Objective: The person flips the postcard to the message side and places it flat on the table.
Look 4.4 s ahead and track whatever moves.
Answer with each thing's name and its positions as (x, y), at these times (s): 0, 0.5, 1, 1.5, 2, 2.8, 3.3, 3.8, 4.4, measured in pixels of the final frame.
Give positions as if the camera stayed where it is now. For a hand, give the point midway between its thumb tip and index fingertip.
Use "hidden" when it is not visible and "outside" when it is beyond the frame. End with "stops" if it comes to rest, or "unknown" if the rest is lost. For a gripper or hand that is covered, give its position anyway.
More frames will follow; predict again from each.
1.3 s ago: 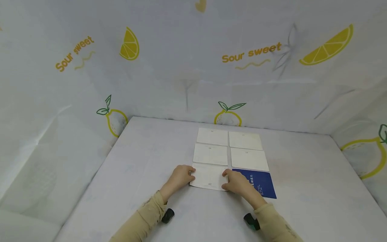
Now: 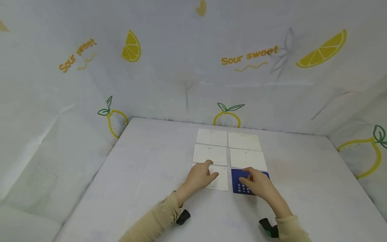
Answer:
blue postcard with white message side: (251, 182) (251, 184) (251, 183) (253, 182) (252, 176) (256, 169) (257, 175) (254, 180) (253, 183)
left hand: (220, 169) (242, 182) (247, 184) (240, 181) (237, 177) (238, 165) (241, 172) (243, 178) (242, 185)
right hand: (247, 176) (271, 181) (275, 184) (277, 187) (276, 181) (282, 172) (284, 173) (276, 179) (273, 183)

